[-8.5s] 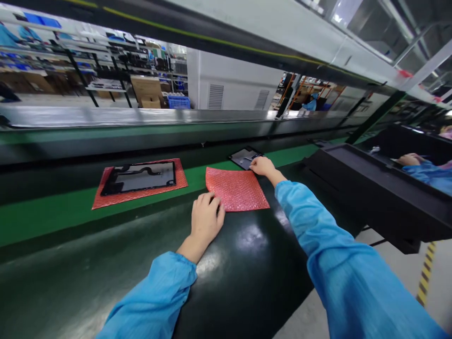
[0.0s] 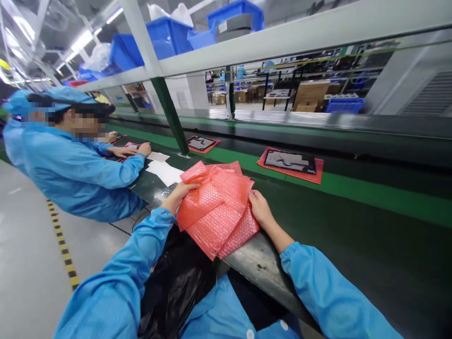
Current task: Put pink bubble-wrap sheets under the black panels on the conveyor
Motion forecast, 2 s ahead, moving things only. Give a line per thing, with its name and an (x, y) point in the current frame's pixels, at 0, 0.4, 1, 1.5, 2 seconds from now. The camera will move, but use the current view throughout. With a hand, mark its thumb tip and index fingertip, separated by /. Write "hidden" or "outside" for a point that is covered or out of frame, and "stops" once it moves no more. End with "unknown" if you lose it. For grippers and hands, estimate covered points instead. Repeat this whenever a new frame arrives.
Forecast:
left hand: (203, 185)/(200, 182) (184, 165)/(180, 167) (207, 177)/(208, 165) (185, 170)/(189, 159) (204, 185)/(198, 177)
right hand: (247, 192)/(245, 195) (243, 202)/(243, 197) (244, 200)/(242, 197) (239, 202)/(240, 209) (227, 195)/(228, 206)

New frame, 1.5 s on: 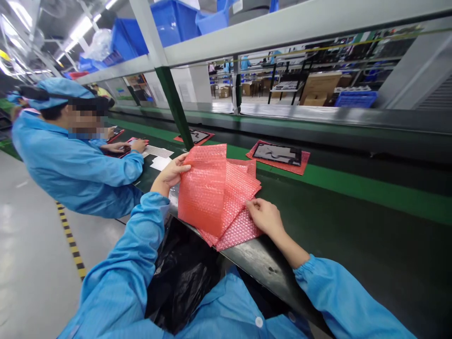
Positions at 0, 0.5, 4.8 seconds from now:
stack of pink bubble-wrap sheets: (220, 202) (220, 201) (230, 189)
left hand: (193, 168)/(196, 156) (212, 183)/(205, 174) (206, 193)/(208, 186)
right hand: (248, 202)/(249, 209) (237, 195)/(238, 206) unknown

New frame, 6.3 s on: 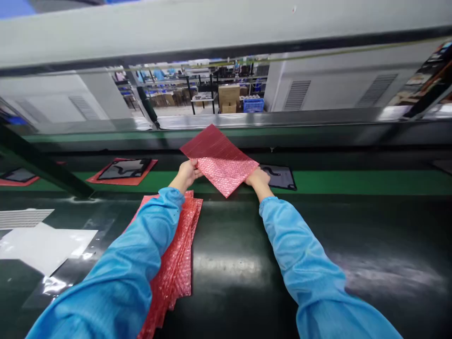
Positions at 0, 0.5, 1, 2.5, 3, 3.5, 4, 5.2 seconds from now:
stack of pink bubble-wrap sheets: (171, 252) (171, 252) (171, 252) (145, 258) (155, 247) (155, 246) (159, 240) (158, 231)
pink bubble-wrap sheet: (220, 160) (221, 170) (238, 168) (138, 183) stops
black panel: (275, 176) (283, 169) hidden (141, 179) stops
left hand: (199, 161)/(200, 159) (206, 169)/(205, 165) (238, 180)/(240, 177) (136, 241)/(125, 234) (132, 221)/(133, 228) (135, 218)/(131, 228) (120, 216)/(120, 225) outside
right hand: (244, 176)/(255, 172) (257, 173)/(270, 171) unknown

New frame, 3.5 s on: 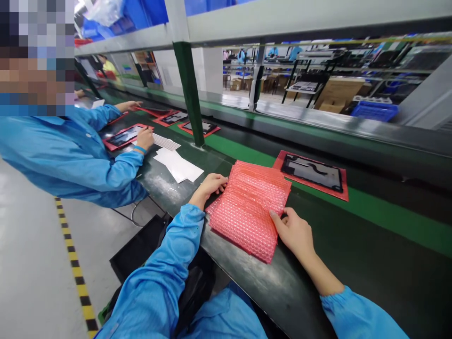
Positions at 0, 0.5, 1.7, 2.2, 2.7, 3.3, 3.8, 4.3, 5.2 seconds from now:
stack of pink bubble-wrap sheets: (250, 208) (251, 206) (250, 198) (250, 198) (250, 198) (250, 198) (250, 198) (250, 198) (243, 204)
black plastic bag: (196, 292) (196, 292) (196, 292) (171, 293) (177, 290) (171, 289) (175, 286) (167, 272) (199, 294)
left hand: (230, 179)/(226, 185) (221, 173)/(221, 179) (149, 237)/(143, 240) (184, 250)/(185, 251) (172, 263)/(170, 263) (159, 255)/(155, 254) (177, 254)/(169, 261) (219, 279)/(213, 287) (230, 195)/(222, 190)
right hand: (272, 213)/(279, 218) (272, 210)/(280, 221) (277, 224)/(282, 225) (277, 226)/(281, 227) (275, 225)/(281, 227) (275, 224)/(280, 227) (276, 224)/(281, 228) (277, 226)/(283, 227) (254, 232)/(258, 236)

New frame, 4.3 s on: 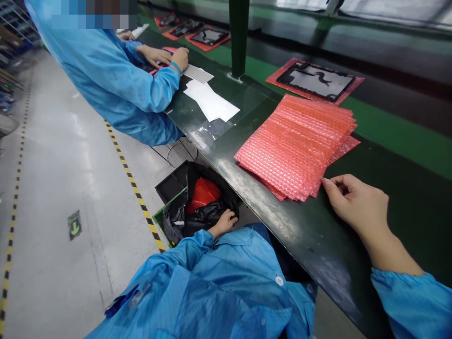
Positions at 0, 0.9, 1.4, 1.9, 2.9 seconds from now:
stack of pink bubble-wrap sheets: (297, 147) (292, 157) (267, 153) stops
black plastic bag: (199, 202) (227, 221) hidden hidden hidden
pink bubble-wrap sheet: hidden (284, 153) (260, 147) (322, 134) (422, 151)
left hand: (241, 219)/(235, 223) (273, 139)/(262, 136) (248, 134)/(244, 132) (344, 93)/(331, 71) outside
right hand: (325, 184)/(330, 188) (293, 185)/(294, 191) (410, 196)/(397, 198) outside outside

